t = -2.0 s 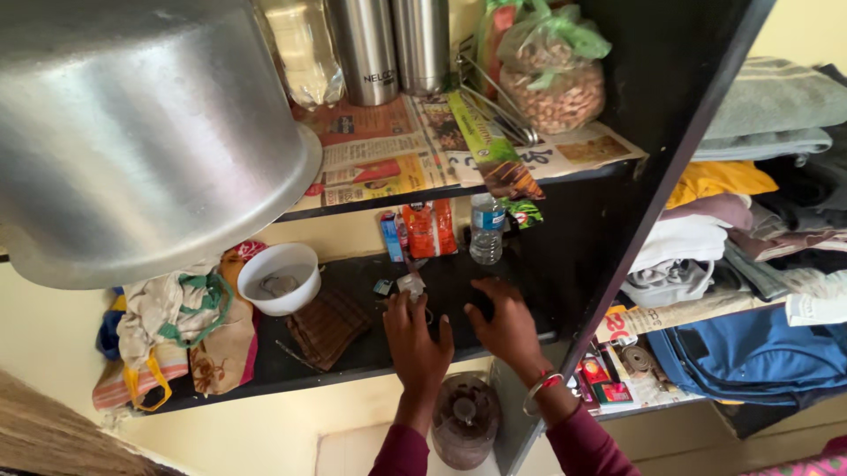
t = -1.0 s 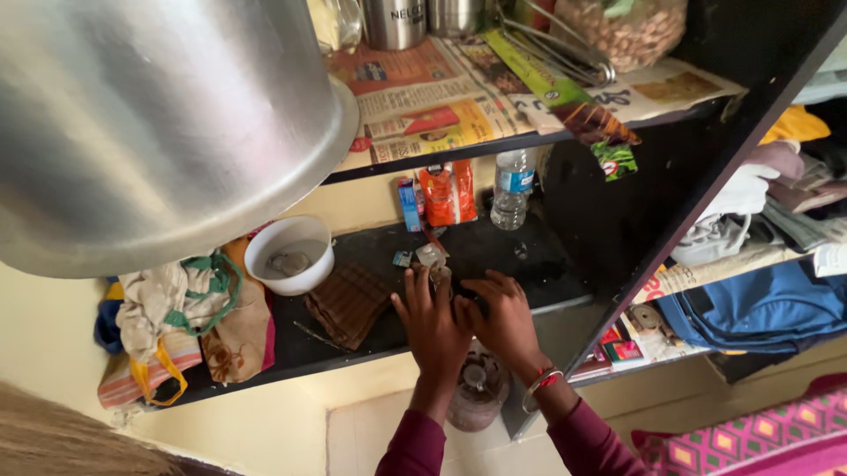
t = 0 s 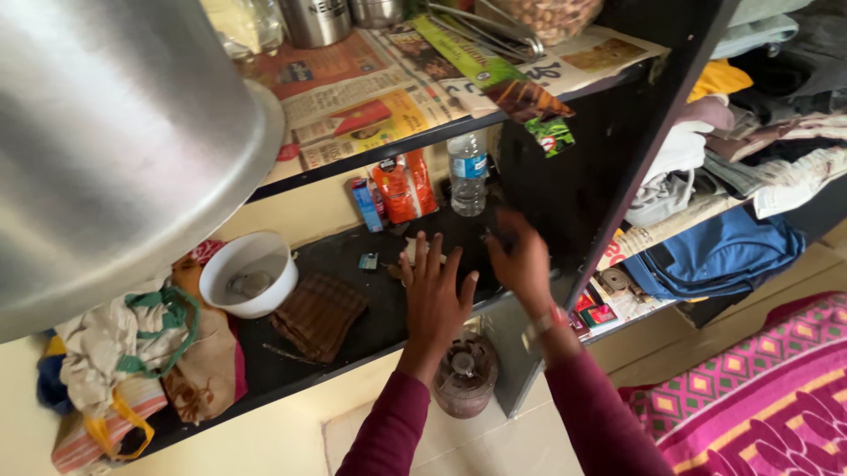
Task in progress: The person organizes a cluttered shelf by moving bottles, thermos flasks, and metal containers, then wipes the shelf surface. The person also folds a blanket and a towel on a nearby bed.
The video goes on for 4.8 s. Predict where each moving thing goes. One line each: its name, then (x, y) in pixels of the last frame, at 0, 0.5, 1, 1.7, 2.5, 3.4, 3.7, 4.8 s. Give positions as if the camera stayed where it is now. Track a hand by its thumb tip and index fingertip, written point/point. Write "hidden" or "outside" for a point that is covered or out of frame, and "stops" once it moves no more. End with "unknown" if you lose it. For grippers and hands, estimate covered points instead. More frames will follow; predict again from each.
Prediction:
black-handled knife: hidden hidden hidden hidden hidden (521, 220) (517, 225) (496, 212)
left hand: (474, 273)/(456, 247) (475, 271)/(446, 250) (473, 269)/(444, 248) (470, 267)/(443, 251) (465, 268)/(440, 252) (453, 271)/(436, 255) stops
right hand: (489, 240)/(501, 215) (447, 187)/(454, 175) (443, 203)/(449, 169) (448, 199)/(452, 173) (461, 192)/(488, 154) (553, 267)/(556, 260) (526, 246)/(533, 240) (523, 241)/(521, 231)

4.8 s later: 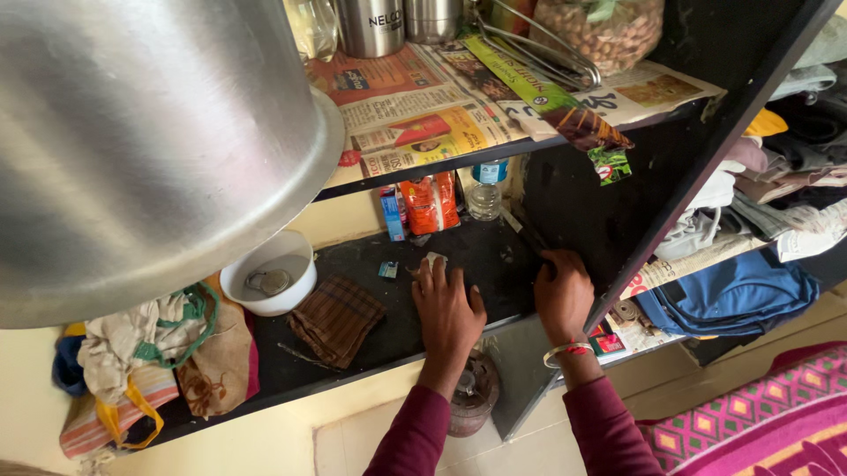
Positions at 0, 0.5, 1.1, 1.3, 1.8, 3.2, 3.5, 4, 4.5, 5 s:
black-handled knife: (523, 233) (522, 232) (524, 237) (537, 243) (521, 248) hidden hidden hidden hidden hidden
small white sachet: (434, 260) (434, 260) (434, 260) (434, 260) (434, 260) (434, 260) (430, 265) (469, 248) (511, 235) hidden
tiny blue packet: (388, 270) (388, 270) (388, 270) (388, 270) (388, 270) hidden hidden (455, 233) hidden hidden
left hand: (473, 287)/(457, 274) (471, 287)/(455, 270) (455, 290)/(444, 261) (448, 290)/(430, 258) (452, 297)/(415, 262) (411, 269)/(397, 258) (404, 273)/(404, 265) (451, 239)/(450, 232) (479, 250)/(475, 236) (489, 274)/(483, 262)
right hand: (547, 264)/(546, 254) (544, 260)/(541, 249) (536, 266)/(540, 252) (539, 269)/(545, 259) (511, 288)/(521, 277) (451, 279)/(455, 271) (439, 275)/(434, 265) (469, 258)/(470, 232) (515, 236)/(521, 220) (513, 208)/(518, 178)

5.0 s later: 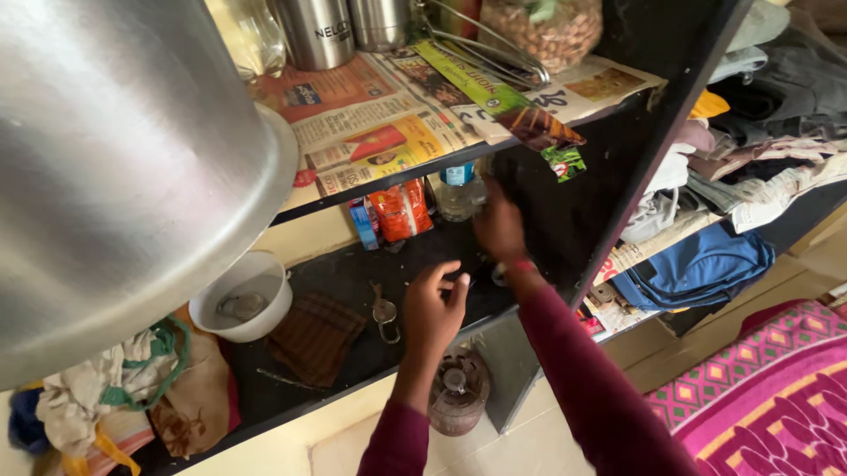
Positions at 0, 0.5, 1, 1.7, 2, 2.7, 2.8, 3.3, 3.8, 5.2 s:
black-handled knife: hidden hidden (491, 231) (507, 235) (507, 235) (507, 235) (507, 235) hidden hidden hidden
keys on a metal keychain: (384, 312) (390, 308) (393, 305) (469, 265) (490, 235) (484, 232) (484, 232) (484, 232) hidden hidden
left hand: (465, 277)/(457, 265) (415, 316)/(389, 294) (411, 314)/(390, 289) (478, 269)/(462, 250) (495, 239)/(481, 228) (567, 337)/(572, 331) (580, 375)/(582, 357) (620, 418)/(614, 413) (644, 377)/(638, 382) (650, 369)/(625, 359)
right hand: (483, 207)/(485, 178) (455, 290)/(471, 268) (493, 257)/(495, 248) (504, 302)/(508, 289) (532, 313)/(537, 298) (568, 342)/(550, 336) (590, 369)/(554, 358) (605, 431)/(616, 404) (593, 332)/(598, 326) (653, 384)/(654, 362)

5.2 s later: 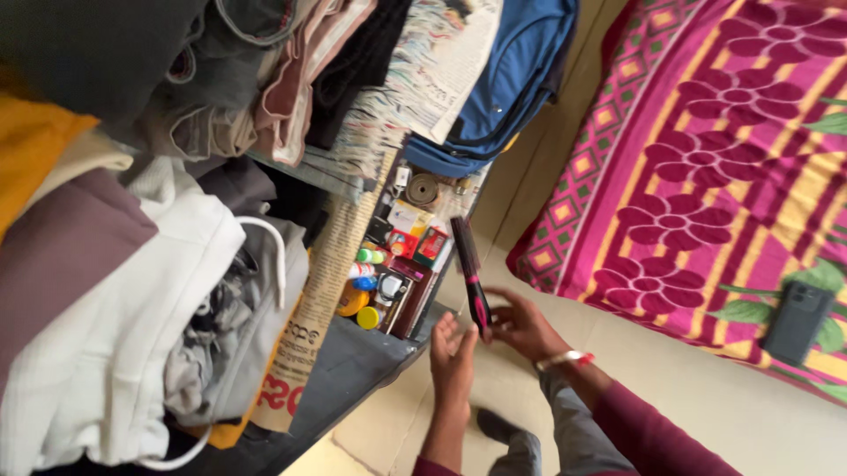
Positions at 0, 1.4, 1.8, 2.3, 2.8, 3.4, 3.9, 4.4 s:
black and pink round hairbrush: (471, 276) outside outside hidden hidden hidden hidden hidden
left hand: (473, 327)/(452, 314) outside outside unknown
right hand: (487, 333)/(482, 295) outside outside outside unknown

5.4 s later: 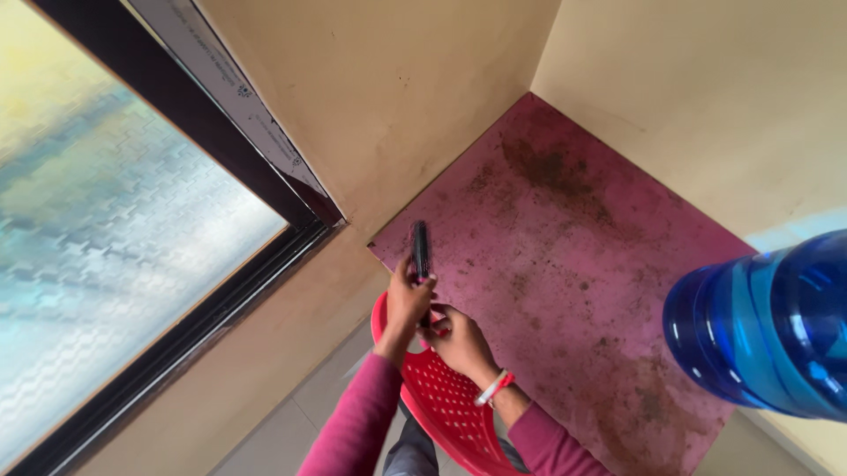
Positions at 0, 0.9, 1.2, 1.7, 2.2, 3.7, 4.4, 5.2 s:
black and pink round hairbrush: (422, 275) (406, 233) (403, 227) (398, 222) (399, 217) hidden hidden hidden
left hand: (434, 277)/(412, 254) (408, 240)/(401, 216) (402, 229)/(405, 215) (398, 223)/(400, 206) (401, 224)/(406, 209) outside outside outside
right hand: (421, 332)/(432, 309) (443, 334)/(453, 318) (443, 338)/(453, 322) (450, 351)/(461, 334) (441, 355)/(451, 337) outside outside outside

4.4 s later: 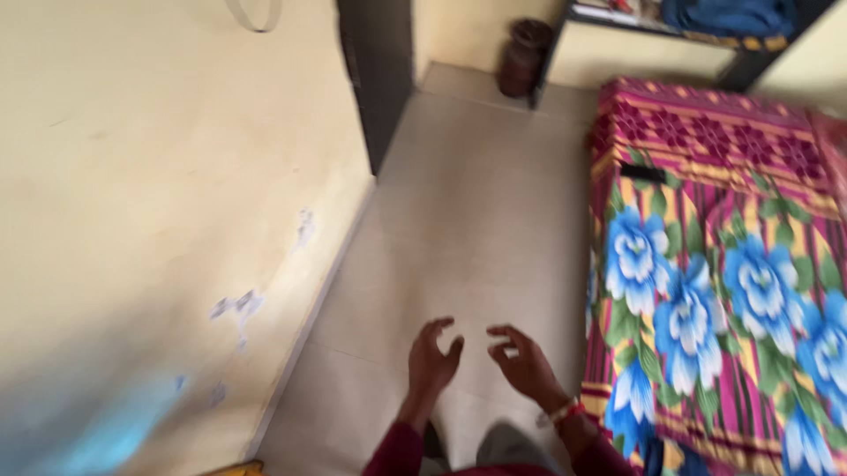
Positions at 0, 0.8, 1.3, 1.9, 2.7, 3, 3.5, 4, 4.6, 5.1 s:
left hand: (462, 339)/(452, 320) (534, 149)/(529, 138) (574, 67)/(571, 61) outside outside outside outside outside outside outside
right hand: (491, 345)/(490, 328) (565, 161)/(570, 153) (595, 78)/(601, 74) (613, 24)/(618, 24) outside outside outside outside outside outside

